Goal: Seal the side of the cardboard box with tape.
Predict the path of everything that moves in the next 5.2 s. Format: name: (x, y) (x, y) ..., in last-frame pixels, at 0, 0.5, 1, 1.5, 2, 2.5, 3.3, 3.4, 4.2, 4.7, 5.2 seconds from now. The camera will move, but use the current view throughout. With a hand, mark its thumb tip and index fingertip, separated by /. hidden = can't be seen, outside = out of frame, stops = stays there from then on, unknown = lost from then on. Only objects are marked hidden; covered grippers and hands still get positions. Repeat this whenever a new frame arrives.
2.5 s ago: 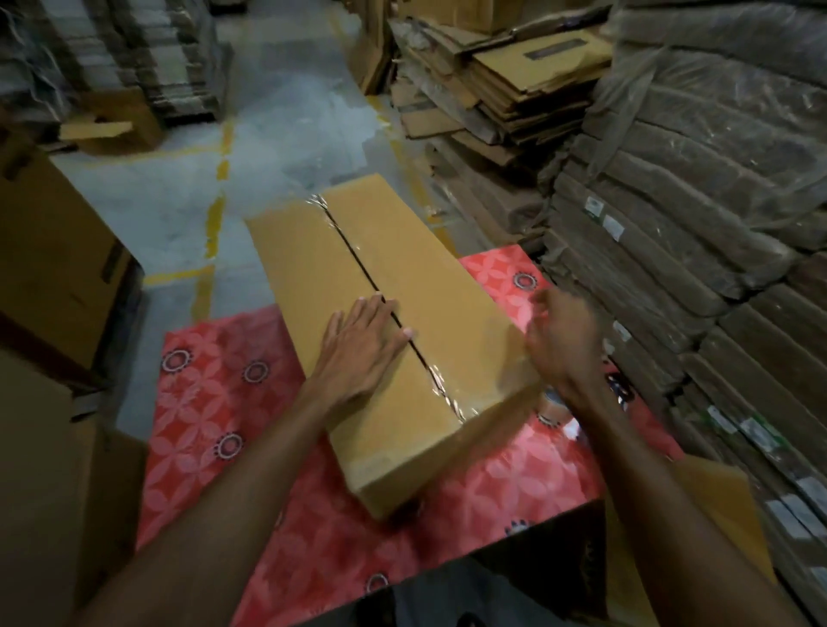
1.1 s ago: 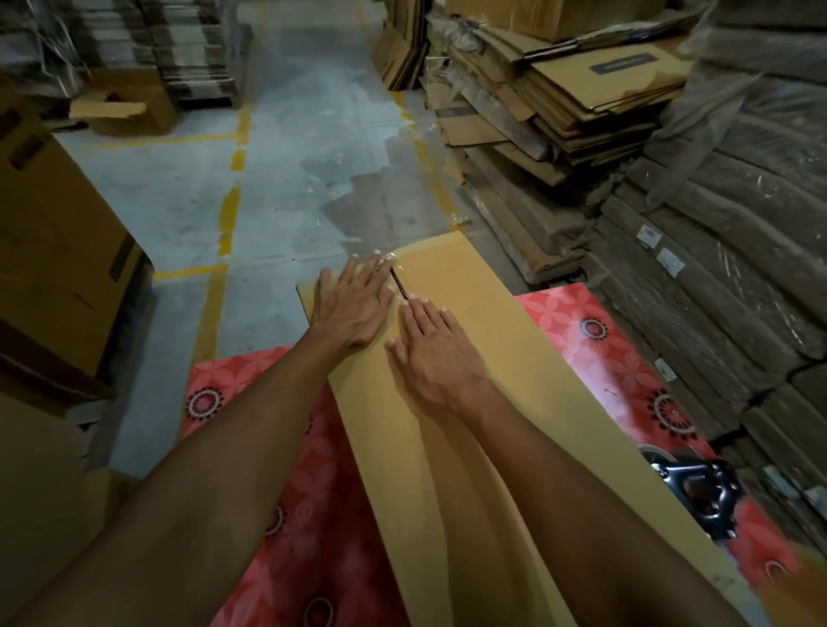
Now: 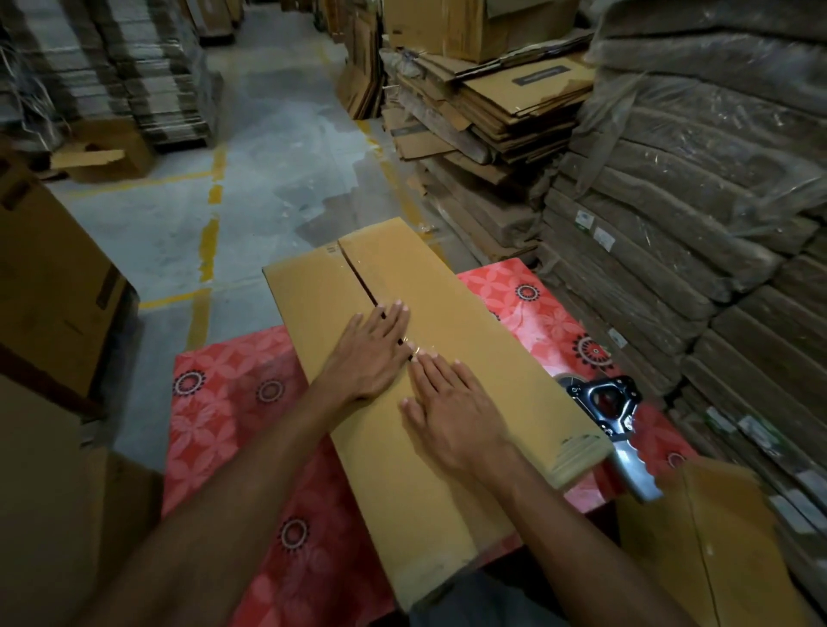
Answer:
long brown cardboard box: (424, 385) (424, 385) (424, 385) (397, 392) (316, 447) (317, 451) (400, 409) stops
handheld tape dispenser: (607, 416) (607, 416) (607, 416) (607, 416) (607, 416) (607, 416) (602, 401) (601, 380) (584, 290) (581, 278) (567, 304)
left hand: (409, 342)/(404, 307) (413, 352)/(410, 319) (468, 404)/(456, 354) (451, 421)/(419, 368) (486, 466)/(488, 409) (535, 437)/(518, 374) (580, 372)/(550, 334) (581, 370)/(551, 332) (509, 290)/(526, 311) (508, 280)/(520, 295) (484, 264)/(483, 266)
right hand: (406, 398)/(415, 358) (462, 482)/(465, 426) (483, 490)/(481, 439) (466, 527)/(524, 460) (522, 459)/(539, 400) (526, 407)/(530, 374) (605, 443)/(602, 453) (618, 415)/(620, 436) (564, 367)/(573, 358) (566, 354)/(569, 338) (559, 374)/(561, 361)

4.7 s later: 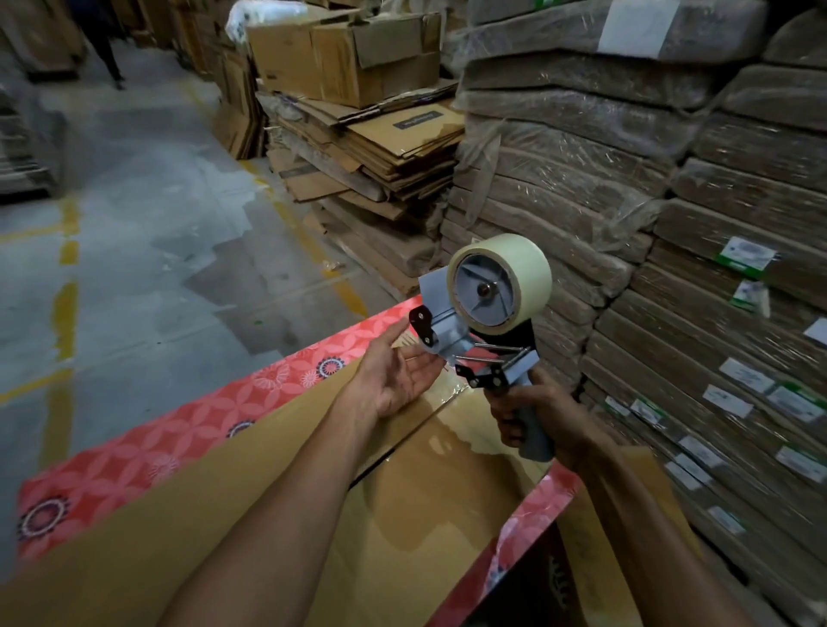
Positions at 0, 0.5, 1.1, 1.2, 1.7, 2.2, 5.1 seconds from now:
handheld tape dispenser: (491, 323) (483, 346) (465, 342) (464, 343) (459, 344) (487, 372) (564, 463)
left hand: (424, 334)/(438, 349) (397, 317)/(396, 320) (397, 327)/(394, 331) (395, 331)/(391, 335) (404, 345)/(415, 339) (404, 331)/(399, 335) (532, 412)/(508, 419)
right hand: (493, 409)/(492, 389) (489, 424)/(488, 409) (478, 410)/(476, 408) (477, 412)/(478, 412) (478, 407)/(483, 409) (523, 442)/(532, 444) (600, 553)/(614, 564)

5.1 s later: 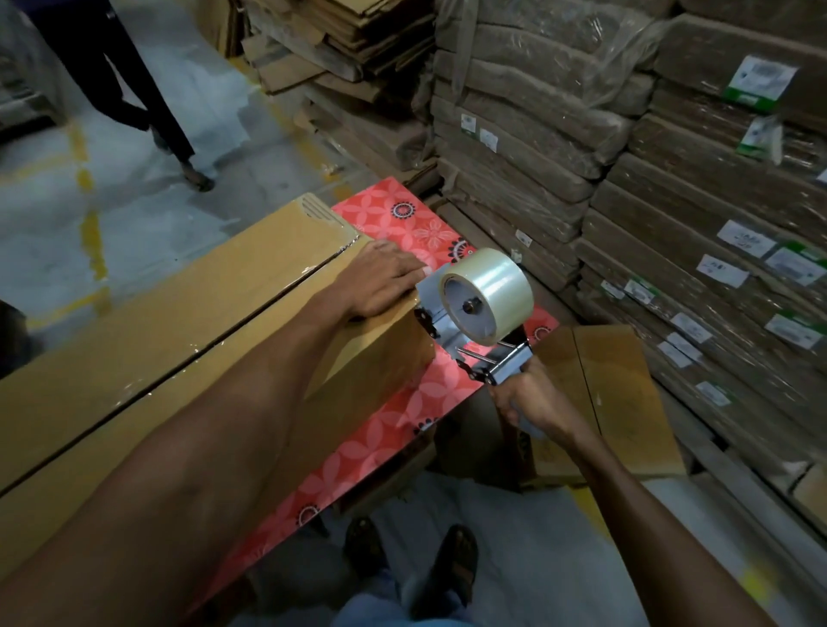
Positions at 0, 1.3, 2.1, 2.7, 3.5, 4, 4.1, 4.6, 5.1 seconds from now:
long brown cardboard box: (200, 381) (200, 381) (200, 381) (200, 381) (200, 381) (200, 381) (200, 381) (200, 381) (186, 400)
handheld tape dispenser: (481, 323) (478, 300) (486, 295) stops
left hand: (425, 268)/(418, 281) (439, 283)/(428, 259) (306, 195)/(311, 196) (321, 234)/(324, 204) (357, 256)/(355, 222) (386, 272)/(386, 238) (385, 272)/(384, 236) (384, 271)/(367, 234) (139, 332)/(123, 307)
right hand: (500, 398)/(500, 403) (483, 317)/(494, 315) (310, 223)/(312, 192) (326, 247)/(329, 213) (361, 279)/(365, 242) (394, 301)/(392, 268) (395, 300)/(398, 265) (377, 317)/(438, 292) (196, 464)/(304, 400)

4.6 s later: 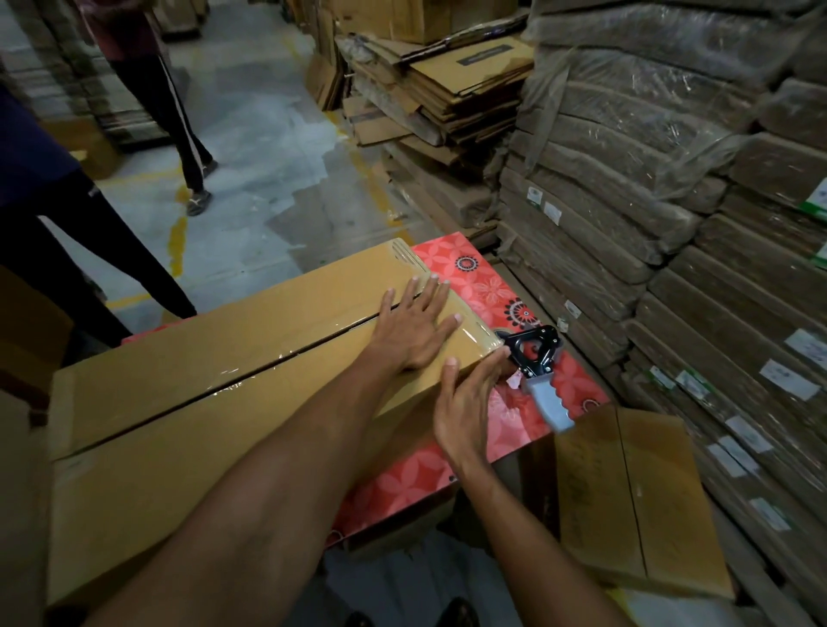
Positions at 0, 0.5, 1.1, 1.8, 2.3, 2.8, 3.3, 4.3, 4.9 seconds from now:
long brown cardboard box: (265, 401) (288, 394) (294, 350) (330, 363) (278, 377) (267, 385) (302, 395) (347, 337) (347, 337)
handheld tape dispenser: (534, 362) (534, 362) (534, 362) (534, 362) (534, 362) (534, 362) (534, 362) (560, 283) (484, 226)
left hand: (458, 316)/(446, 281) (238, 330)/(226, 306) (215, 356)/(179, 335) (285, 361)/(271, 327) (282, 375)/(263, 369) (347, 394)/(356, 354) (422, 365)/(413, 335) (480, 334)/(469, 294) (433, 241)/(425, 246)
right hand: (448, 357)/(505, 345) (271, 457)/(371, 419) (300, 386)/(342, 338) (229, 496)/(296, 383) (325, 496)/(308, 390) (409, 476)/(361, 397) (484, 404)/(418, 365) (558, 337)/(554, 340) (479, 290)/(474, 284)

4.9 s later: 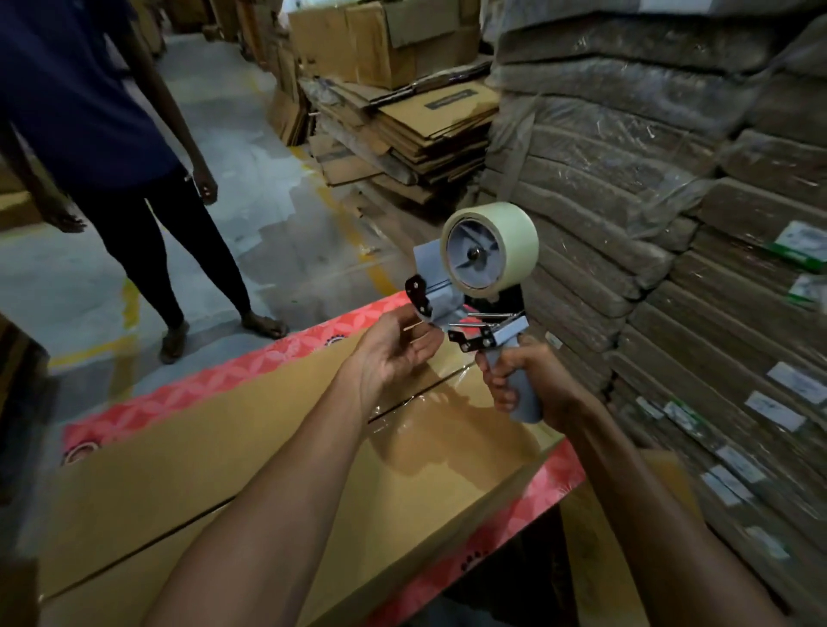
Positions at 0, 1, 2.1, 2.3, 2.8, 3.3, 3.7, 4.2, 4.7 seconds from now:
handheld tape dispenser: (482, 291) (481, 293) (469, 309) (470, 310) (475, 317) (499, 341) (538, 375) (572, 406) (596, 434)
left hand: (431, 313)/(424, 320) (416, 292)/(423, 288) (424, 301)/(413, 308) (416, 292)/(419, 297) (425, 314)/(435, 322) (453, 335)/(444, 292) (479, 334)/(478, 298) (515, 358)/(514, 347) (517, 374)/(503, 386)
right hand: (493, 376)/(486, 367) (480, 355)/(483, 352) (486, 371)/(490, 370) (486, 371)/(491, 367) (508, 382)/(509, 382) (531, 415)/(536, 416) (579, 466)/(583, 466) (620, 518)/(614, 510) (642, 545)/(648, 546)

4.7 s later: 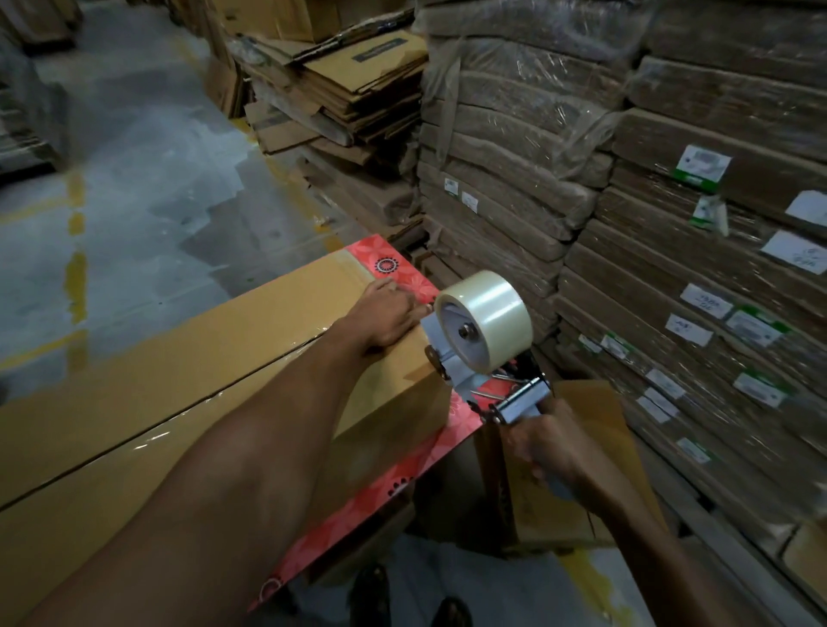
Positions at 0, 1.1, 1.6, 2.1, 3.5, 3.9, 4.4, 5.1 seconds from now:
handheld tape dispenser: (483, 353) hidden (520, 426) (474, 354) (475, 340) stops
left hand: (417, 309)/(406, 321) (459, 335)/(463, 336) (447, 336)/(436, 343) (450, 355)/(454, 314) (340, 264)/(338, 238) (344, 272)/(342, 245) (358, 298)/(358, 269) (383, 320)/(380, 286)

